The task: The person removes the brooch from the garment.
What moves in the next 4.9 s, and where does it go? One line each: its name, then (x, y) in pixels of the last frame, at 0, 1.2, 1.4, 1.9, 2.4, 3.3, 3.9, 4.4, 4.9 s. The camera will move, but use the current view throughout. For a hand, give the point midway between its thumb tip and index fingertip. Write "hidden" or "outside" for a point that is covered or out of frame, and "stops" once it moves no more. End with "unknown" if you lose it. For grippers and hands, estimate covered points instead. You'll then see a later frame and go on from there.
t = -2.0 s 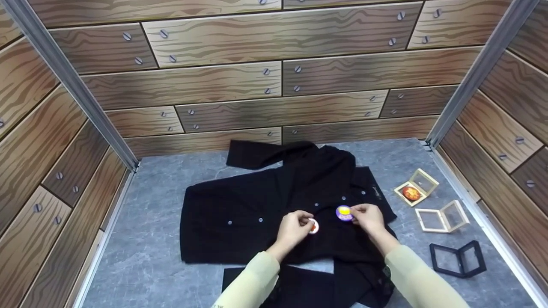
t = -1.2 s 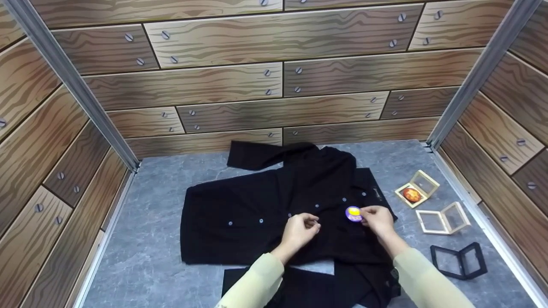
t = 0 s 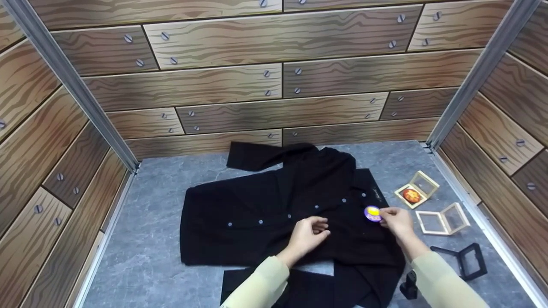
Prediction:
purple and yellow round brooch: (373, 214) (395, 218) (402, 218) (412, 218) (418, 219) (432, 222) stops
left hand: (334, 228) (347, 236) (347, 237) (351, 238) (356, 241) (360, 245) (358, 244) (356, 245) (352, 241)
right hand: (384, 214) (406, 220) (413, 220) (421, 222) (427, 223) (440, 227) (442, 230) (446, 230) (440, 223)

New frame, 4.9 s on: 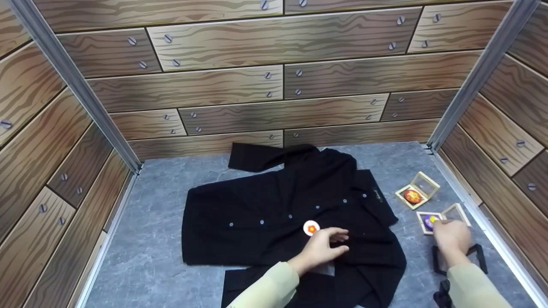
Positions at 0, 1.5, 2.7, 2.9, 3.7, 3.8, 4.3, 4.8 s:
left hand: (353, 242) (340, 234) (319, 223) (316, 222) (310, 223) stops
right hand: (441, 224) (383, 213) (351, 216) (347, 217) (332, 226) (331, 226) (328, 227) (325, 230)

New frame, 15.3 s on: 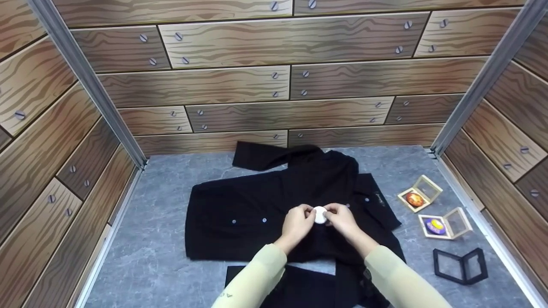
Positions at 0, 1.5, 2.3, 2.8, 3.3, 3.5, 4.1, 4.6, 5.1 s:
left hand: (321, 213) (319, 219) stops

